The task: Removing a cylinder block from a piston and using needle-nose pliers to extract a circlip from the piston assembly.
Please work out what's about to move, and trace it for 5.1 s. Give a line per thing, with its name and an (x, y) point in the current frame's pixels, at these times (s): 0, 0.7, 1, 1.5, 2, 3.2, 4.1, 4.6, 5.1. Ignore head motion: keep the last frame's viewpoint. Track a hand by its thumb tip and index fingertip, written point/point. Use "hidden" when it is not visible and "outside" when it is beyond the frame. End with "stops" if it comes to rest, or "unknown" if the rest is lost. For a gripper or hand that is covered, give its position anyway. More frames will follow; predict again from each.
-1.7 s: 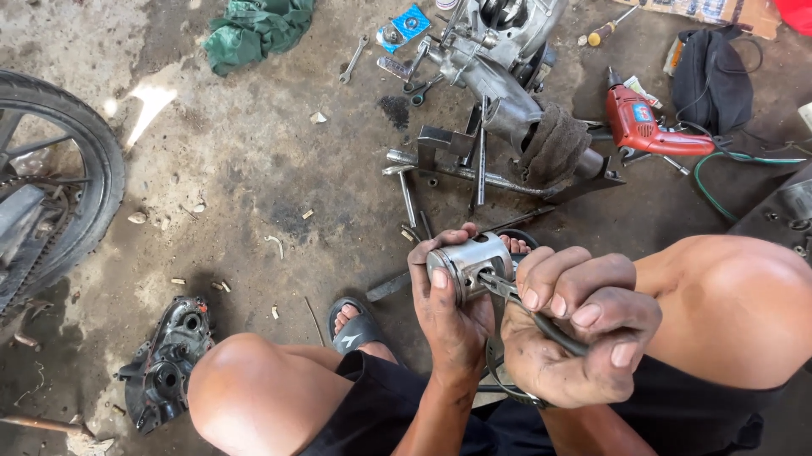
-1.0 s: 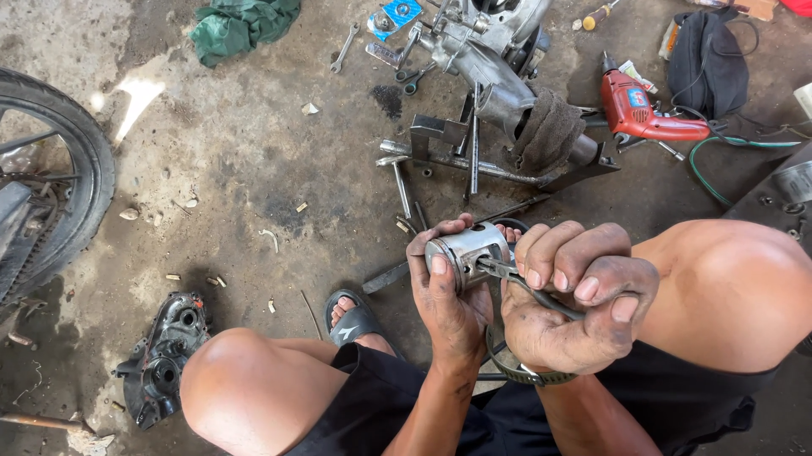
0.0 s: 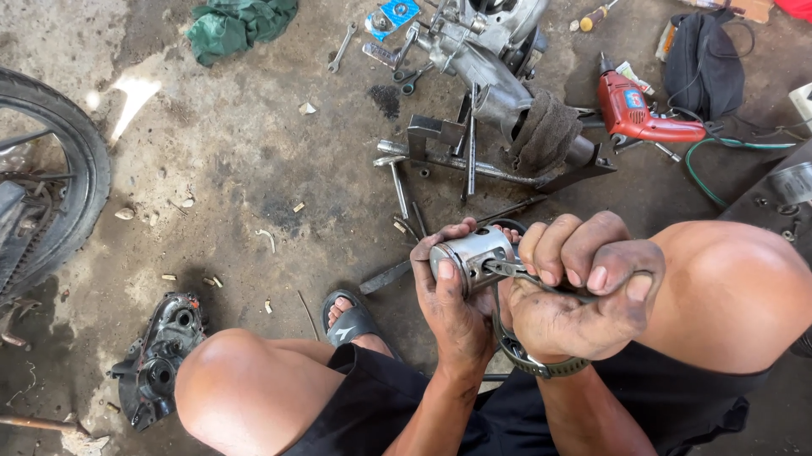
silver metal piston: (473, 261) (462, 254) (461, 253) (453, 253) stops
needle-nose pliers with dark handles: (525, 274) (510, 266) (500, 265) (484, 268) (480, 271) (478, 267) (477, 261) (482, 258) (489, 255)
left hand: (445, 265)/(445, 241) (428, 257)/(437, 234) (427, 255)/(436, 232) (425, 260)/(425, 236) (426, 256)/(421, 239) (426, 252)/(421, 239) stops
right hand: (639, 282)/(594, 281) (626, 292)/(581, 223) (605, 288)/(569, 217) (558, 287)/(538, 257) (536, 277)/(532, 279) (530, 276)/(533, 275) (534, 260)/(536, 261) (536, 251)/(542, 251) (541, 238)/(552, 243)

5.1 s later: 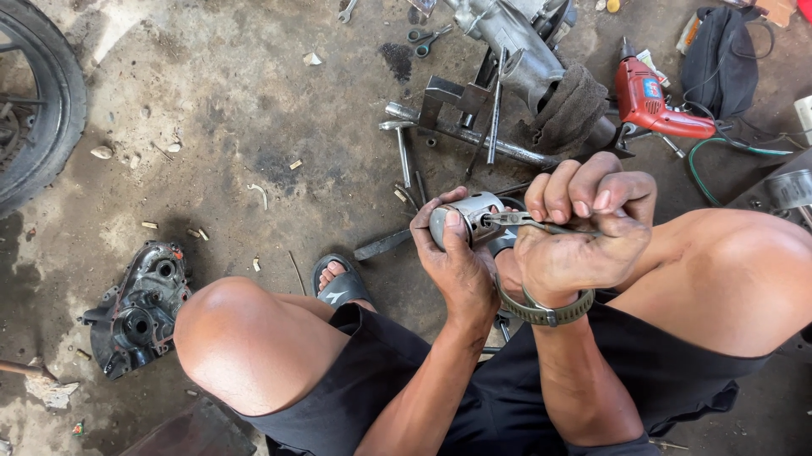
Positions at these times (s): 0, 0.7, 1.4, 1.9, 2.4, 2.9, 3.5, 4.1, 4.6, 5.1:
silver metal piston: (468, 222) (489, 230) (492, 237) (494, 238) (501, 242) (494, 240) (497, 241) (491, 237) (485, 236) (504, 257)
needle-nose pliers with dark handles: (528, 220) (557, 202) (562, 202) (563, 204) (571, 208) (564, 205) (568, 206) (567, 203) (603, 204) (537, 195)
left hand: (452, 216)/(444, 205) (496, 215)/(493, 194) (520, 225)/(515, 206) (525, 226)/(518, 209) (530, 229)/(525, 213) (526, 226)/(519, 211) (530, 230)/(521, 215) (519, 224)/(518, 205) (511, 226)/(507, 212) (482, 236)/(509, 224)
right hand: (589, 206)/(598, 212) (649, 185)/(647, 174) (672, 170)/(645, 134) (668, 169)/(652, 168) (677, 171)/(667, 171) (668, 165)/(660, 161) (662, 164)/(660, 149) (666, 177)/(643, 141) (725, 167)/(688, 99) (504, 242)/(480, 207)

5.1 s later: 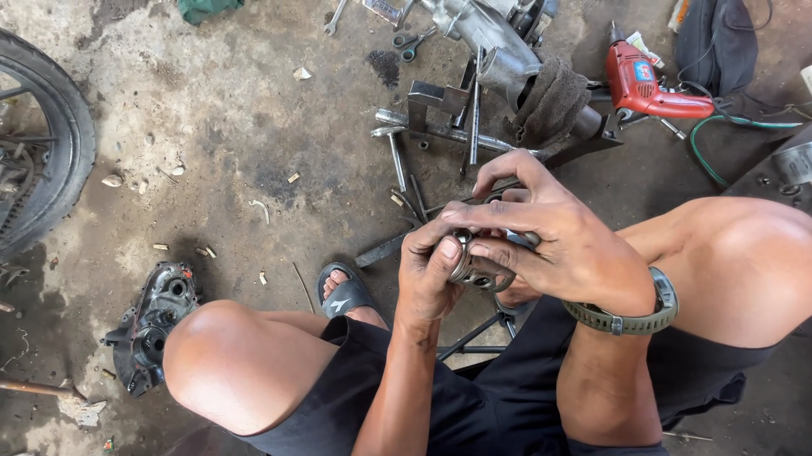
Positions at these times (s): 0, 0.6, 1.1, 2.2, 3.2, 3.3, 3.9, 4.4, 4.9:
silver metal piston: (480, 260) (462, 244) (436, 240) (434, 239) (421, 224) (420, 225) (424, 226) (412, 219) (414, 215)
needle-nose pliers with dark handles: (505, 196) (520, 200) (496, 205) (479, 212) (477, 216) (478, 218) (473, 212) (470, 208) (467, 206)
small wire circlip: hidden hidden (444, 204) (412, 204) (384, 199) (385, 201) (375, 202) stops
left hand: (457, 240)/(486, 226) (431, 209)/(465, 206) (442, 217)/(440, 215) (399, 204)/(415, 208) (374, 207)/(386, 205) (372, 209)/(389, 204) (363, 210)/(376, 208) stops
right hand: (477, 244)/(450, 212) (474, 196)/(483, 195) (448, 207)/(453, 206) (437, 230)/(434, 197) (436, 259)/(434, 198) (438, 263)/(432, 198) (440, 190)/(430, 195) (429, 207)/(418, 186) (424, 215)/(420, 173)

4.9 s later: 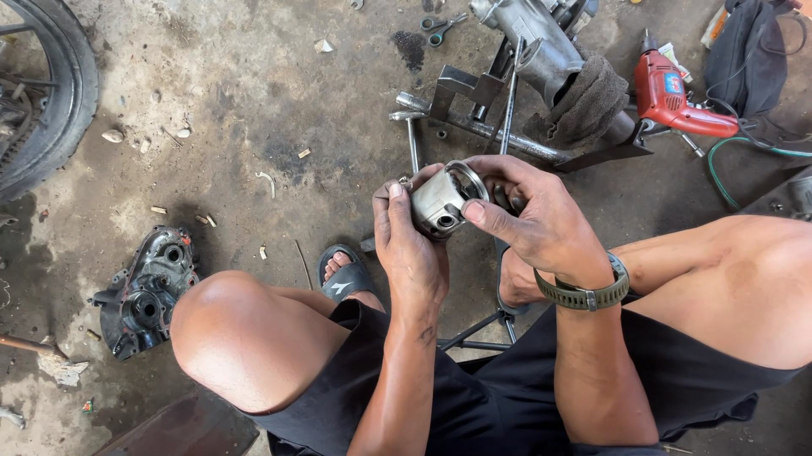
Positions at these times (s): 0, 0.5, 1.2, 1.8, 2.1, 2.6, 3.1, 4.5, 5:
silver metal piston: (447, 201) (434, 220) (447, 217) (432, 241) (429, 245) (426, 244) (426, 244) (492, 200) (492, 198)
needle-nose pliers with dark handles: (507, 198) (496, 233) (506, 231) (499, 244) (498, 261) (498, 260) (499, 259) (553, 190) (554, 188)
small wire circlip: (405, 182) (389, 178) hidden hidden hidden hidden hidden (477, 217) (486, 210)
left hand: (395, 187)/(405, 186) (382, 185)/(399, 185) (406, 183)/(449, 170) (427, 189)/(439, 192) (440, 181)/(446, 186) (437, 173)/(446, 178) (430, 176)/(439, 178) (463, 218)/(460, 218) (476, 213)/(465, 211)
right hand: (463, 202)/(460, 158) (449, 266)/(455, 206) (480, 212)/(467, 202) (441, 298)/(451, 218) (432, 308)/(453, 231) (426, 313)/(453, 238) (430, 306)/(453, 235) (507, 166)/(498, 164) (508, 168)/(501, 165)

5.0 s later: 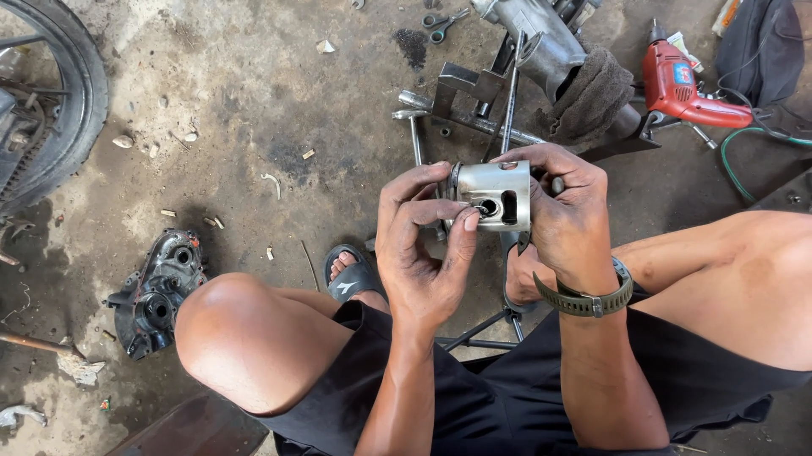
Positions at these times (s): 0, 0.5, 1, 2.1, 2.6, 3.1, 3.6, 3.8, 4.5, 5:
silver metal piston: (491, 196) (488, 198) (484, 202) (479, 193) (483, 196) (478, 198) (507, 207) stops
needle-nose pliers with dark handles: (554, 185) (552, 186) (545, 185) (546, 190) (549, 193) (587, 219) (602, 247) (589, 244) (592, 235) (588, 233)
small wire circlip: (482, 209) (484, 209) (487, 213) (488, 207) (488, 209) (488, 211) (519, 221) (519, 221) hidden hidden
left hand: (472, 212)/(462, 210) (472, 210)/(458, 198) (479, 209)/(451, 174) (478, 218)/(450, 163) (484, 215)/(457, 165) (482, 214)/(455, 167) (511, 225)/(487, 179) stops
right hand: (507, 165)/(500, 162) (502, 167)/(497, 163) (495, 170)/(491, 168) (495, 203)/(501, 150) (497, 210)/(501, 151) (656, 163)/(635, 145) (697, 279)/(769, 269) (671, 272)/(758, 258) (676, 255)/(716, 260) (672, 252)/(713, 256)

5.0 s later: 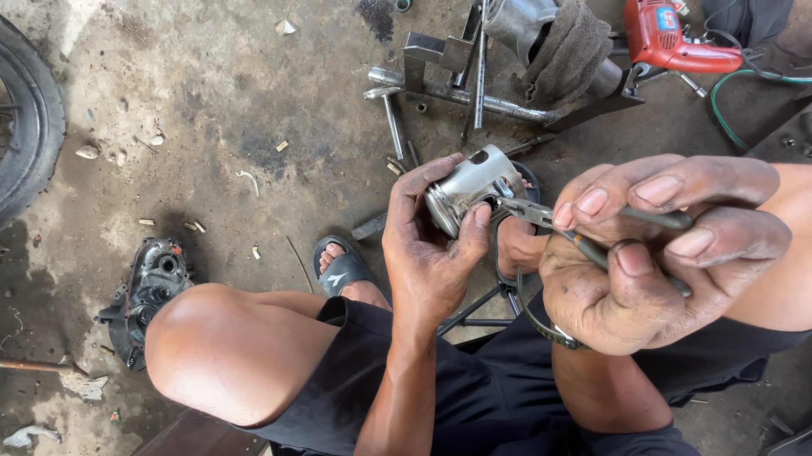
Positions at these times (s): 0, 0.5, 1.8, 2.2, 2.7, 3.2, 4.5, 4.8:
needle-nose pliers with dark handles: (553, 219) (550, 218) (547, 223) (547, 224) (545, 225) (517, 226) (494, 222) (525, 213)
left hand: (484, 208)/(451, 167) (484, 207)/(450, 170) (492, 209)/(455, 173) (496, 211)/(459, 175) (495, 211)/(467, 173) (488, 222)/(457, 177) (479, 217)/(454, 171) (489, 211)/(457, 152)
right hand: (645, 235)/(690, 237) (641, 236)/(693, 236) (627, 251)/(653, 255) (644, 286)/(655, 273) (640, 287)/(658, 286) (600, 289)/(600, 293) (548, 276)/(546, 270) (597, 236)/(611, 237)

